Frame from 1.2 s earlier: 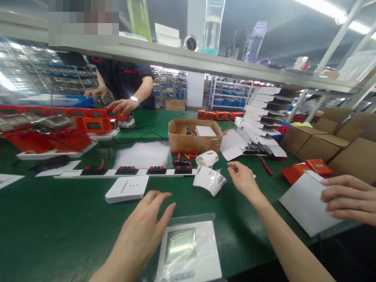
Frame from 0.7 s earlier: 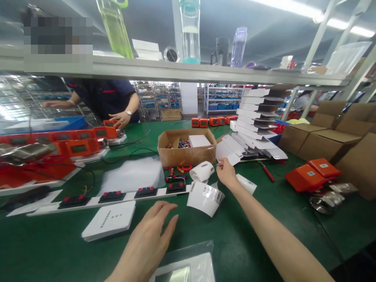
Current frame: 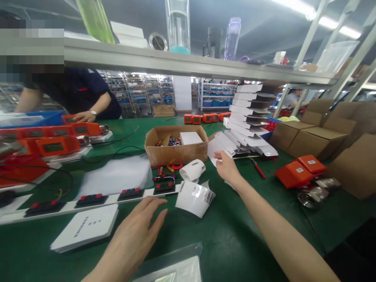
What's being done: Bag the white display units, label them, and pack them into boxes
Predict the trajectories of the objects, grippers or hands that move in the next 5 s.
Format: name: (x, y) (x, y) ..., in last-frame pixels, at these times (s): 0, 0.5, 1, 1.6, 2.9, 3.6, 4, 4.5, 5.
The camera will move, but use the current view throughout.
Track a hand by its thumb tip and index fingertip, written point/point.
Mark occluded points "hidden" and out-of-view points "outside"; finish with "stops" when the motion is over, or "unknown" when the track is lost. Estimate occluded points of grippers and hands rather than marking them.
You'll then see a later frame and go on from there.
curled strip of barcode labels: (194, 184) (194, 184) (193, 179) (201, 174) (199, 181) (201, 188) (193, 189) (196, 190) (183, 192)
small white barcode sticker: hidden hidden hidden hidden hidden hidden hidden (210, 173) (205, 182)
left hand: (167, 210)/(169, 203) (176, 209)/(177, 204) (176, 201)/(180, 196) (191, 173)/(193, 172) (198, 171)/(199, 165) (206, 182)/(207, 178) (209, 182)/(210, 181) (208, 181)/(211, 180) (197, 196)/(208, 198)
right hand: (213, 158)/(214, 154) (204, 165)/(204, 161) (202, 162)/(201, 159) (212, 164)/(210, 164) (210, 188)/(207, 191) (214, 176)/(212, 171) (211, 179)/(208, 178) (219, 172)/(220, 174) (209, 192)/(205, 189)

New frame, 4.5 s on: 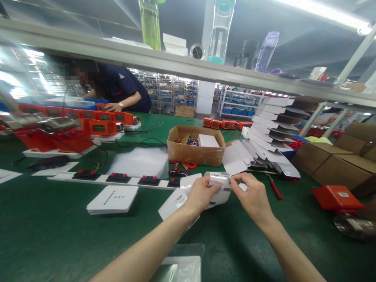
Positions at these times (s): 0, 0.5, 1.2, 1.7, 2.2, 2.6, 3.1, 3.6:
curled strip of barcode labels: (206, 192) (194, 190) (197, 195) stops
small white cardboard box: (209, 141) (209, 141) (205, 141) (207, 141) (189, 152) (139, 183) (97, 223) (95, 238)
small white barcode sticker: (223, 178) (219, 186) hidden hidden hidden hidden (21, 200) outside
left hand: (221, 185)/(223, 185) (210, 197)/(219, 201) (172, 207)/(184, 198) (148, 210)/(159, 201) (127, 194)/(135, 175) (69, 210)/(66, 192) (3, 272)/(46, 208) outside/(49, 223)
right hand: (233, 179)/(233, 182) (222, 196)/(219, 192) (206, 142)/(211, 134) (206, 139)/(213, 134) unknown

